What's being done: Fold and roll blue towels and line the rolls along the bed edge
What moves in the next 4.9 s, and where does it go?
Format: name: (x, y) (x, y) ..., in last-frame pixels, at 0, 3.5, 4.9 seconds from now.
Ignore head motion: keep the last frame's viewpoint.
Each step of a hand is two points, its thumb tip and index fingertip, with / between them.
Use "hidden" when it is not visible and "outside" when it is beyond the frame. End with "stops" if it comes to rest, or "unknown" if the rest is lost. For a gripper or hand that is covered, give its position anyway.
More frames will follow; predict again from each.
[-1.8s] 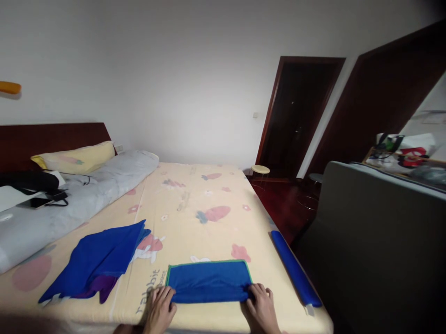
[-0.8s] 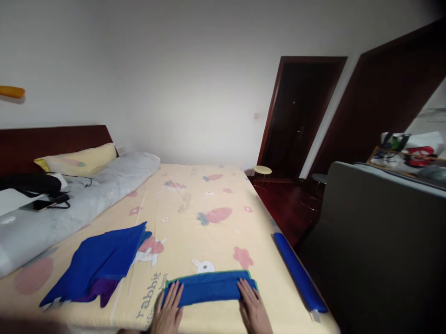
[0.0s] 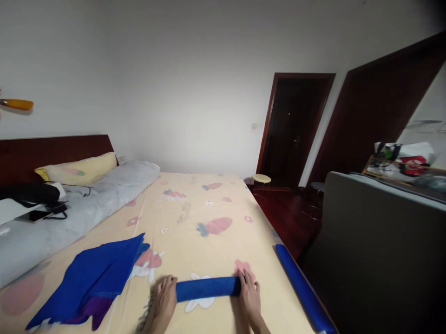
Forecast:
blue towel with green trim: (208, 289) (290, 286) (299, 300)
royal blue towel: (100, 267) (100, 267) (148, 266)
left hand: (171, 293)/(179, 281) (171, 309)/(172, 303) (171, 241)/(173, 238)
right hand: (243, 288)/(236, 274) outside (272, 313)/(268, 306)

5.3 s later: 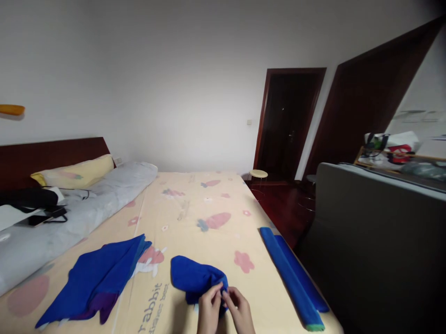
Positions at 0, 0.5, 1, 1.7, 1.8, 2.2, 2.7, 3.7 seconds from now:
royal blue towel: (200, 278) (200, 279) (201, 280) (217, 289) (214, 288) (208, 285) (208, 272) (206, 277)
left hand: (222, 288)/(225, 284) (218, 296)/(220, 300) (215, 290)/(216, 293) (191, 279)/(196, 273) (184, 274)/(188, 269) (164, 260)/(166, 254) (142, 242)/(142, 240) (146, 248)/(141, 250)
right hand: (223, 292)/(222, 294) (224, 297)/(223, 301) (227, 293)/(225, 296) (241, 264)/(240, 267) (241, 266)/(241, 268) (260, 283)/(255, 282) (263, 268)/(261, 266) (277, 251)/(281, 253)

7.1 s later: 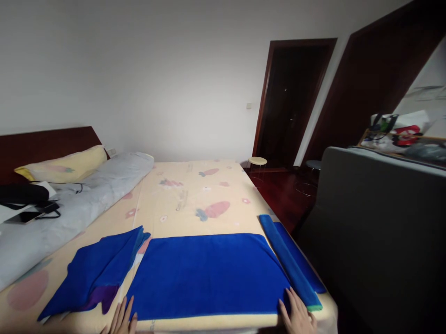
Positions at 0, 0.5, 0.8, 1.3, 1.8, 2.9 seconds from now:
left hand: (134, 322)/(132, 296) (144, 311)/(142, 289) (208, 288)/(214, 269) (146, 297)/(146, 280) (194, 257)/(194, 245) (182, 247)/(179, 237)
right hand: (281, 304)/(284, 291) (277, 308)/(275, 294) (214, 289)/(208, 271) (272, 291)/(271, 280) (229, 256)/(228, 245) (239, 245)/(242, 236)

